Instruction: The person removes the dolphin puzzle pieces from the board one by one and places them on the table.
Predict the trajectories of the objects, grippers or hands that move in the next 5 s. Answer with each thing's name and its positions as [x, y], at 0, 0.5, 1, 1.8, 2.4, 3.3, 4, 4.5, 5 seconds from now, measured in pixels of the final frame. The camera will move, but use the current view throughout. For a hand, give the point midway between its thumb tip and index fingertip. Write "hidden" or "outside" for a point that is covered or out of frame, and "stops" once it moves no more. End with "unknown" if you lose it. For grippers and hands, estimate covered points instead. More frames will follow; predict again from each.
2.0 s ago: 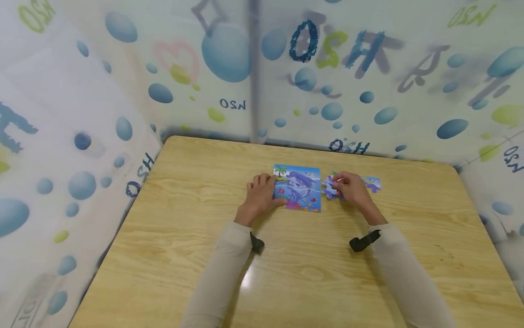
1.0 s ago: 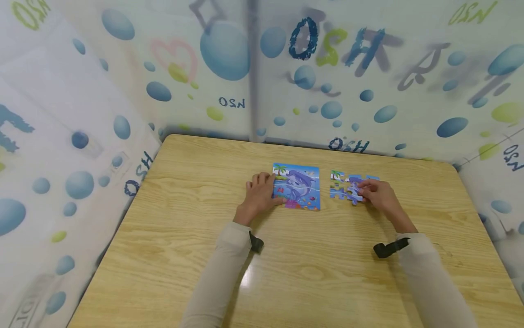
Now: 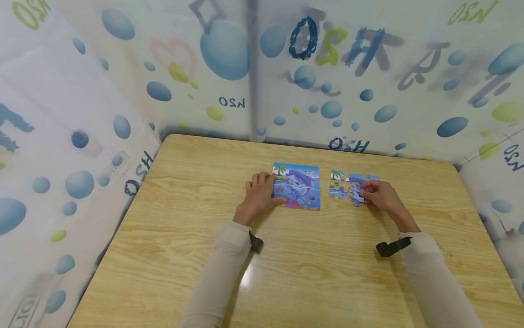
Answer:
right hand: [357, 191] [357, 192] [356, 192] [356, 193] [357, 193] [354, 181] [323, 175] [306, 184] [306, 185]

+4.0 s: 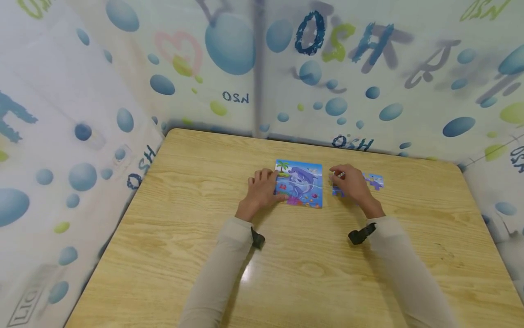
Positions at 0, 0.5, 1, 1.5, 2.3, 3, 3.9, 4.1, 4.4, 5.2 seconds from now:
blue dolphin edge puzzle piece: [314, 185] [314, 185] [313, 184] [313, 182] [311, 182] [336, 185] [374, 192] [379, 194] stops
right hand: [326, 173] [308, 182] [309, 183] [312, 178] [313, 178] [338, 175] [376, 186] [381, 187] [383, 188] [378, 191]

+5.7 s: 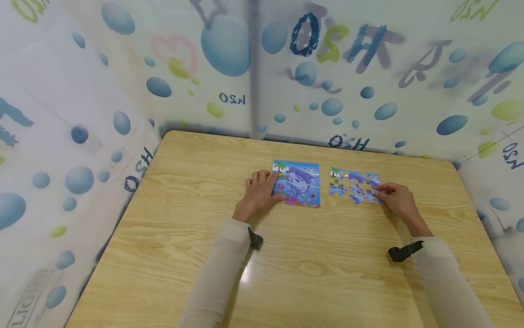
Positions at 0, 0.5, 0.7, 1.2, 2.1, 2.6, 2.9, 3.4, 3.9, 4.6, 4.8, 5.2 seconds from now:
red fish and green coral corner puzzle piece: [280, 191] [280, 191] [280, 191] [280, 191] [280, 191] [280, 192] [280, 191] [281, 188] [301, 185] [329, 190] [332, 192] [337, 194]
right hand: [373, 191] [370, 188] [363, 187] [333, 188] [282, 189] [280, 192] [281, 190] [282, 185] [302, 180] [329, 186] [334, 189] [340, 192]

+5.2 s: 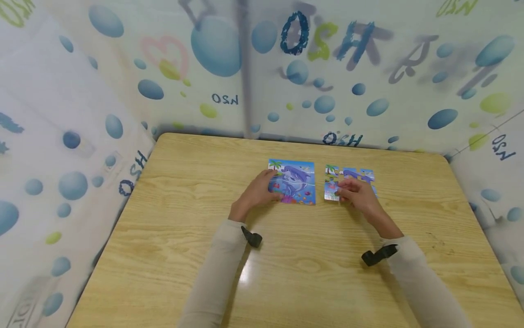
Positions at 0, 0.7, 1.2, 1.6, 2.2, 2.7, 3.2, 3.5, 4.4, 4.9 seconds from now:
right hand: [335, 188] [335, 196] [335, 197] [334, 198] [334, 197] [334, 197] [333, 199] [333, 195] [296, 189] [289, 192]

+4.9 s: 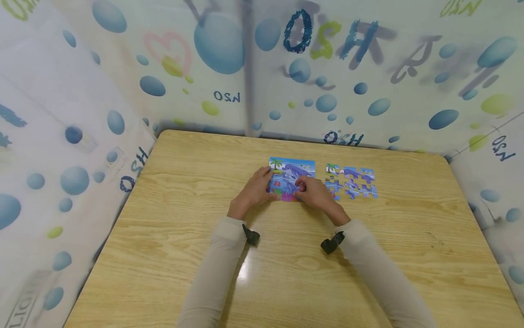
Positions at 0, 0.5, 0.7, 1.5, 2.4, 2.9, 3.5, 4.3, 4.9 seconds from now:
pink coral puzzle piece: [289, 195] [289, 194] [290, 193] [297, 190] [335, 193] [350, 201] stops
right hand: [290, 190] [291, 189] [291, 189] [300, 183] [339, 191] [354, 197] stops

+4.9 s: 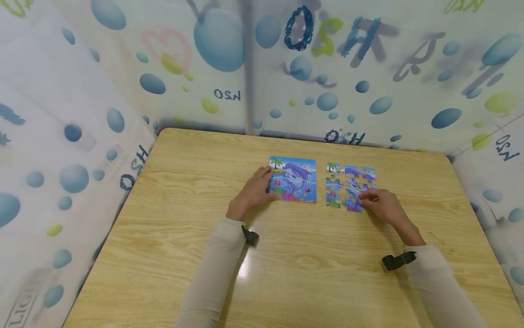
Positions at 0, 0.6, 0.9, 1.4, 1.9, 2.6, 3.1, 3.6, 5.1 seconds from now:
red fish and orange coral corner puzzle piece: [309, 194] [309, 194] [309, 194] [309, 194] [305, 194] [305, 193] [313, 191] [338, 191] [376, 206]
right hand: [355, 200] [351, 195] [328, 192] [303, 189] [302, 191] [305, 189] [316, 186] [340, 187] [375, 201]

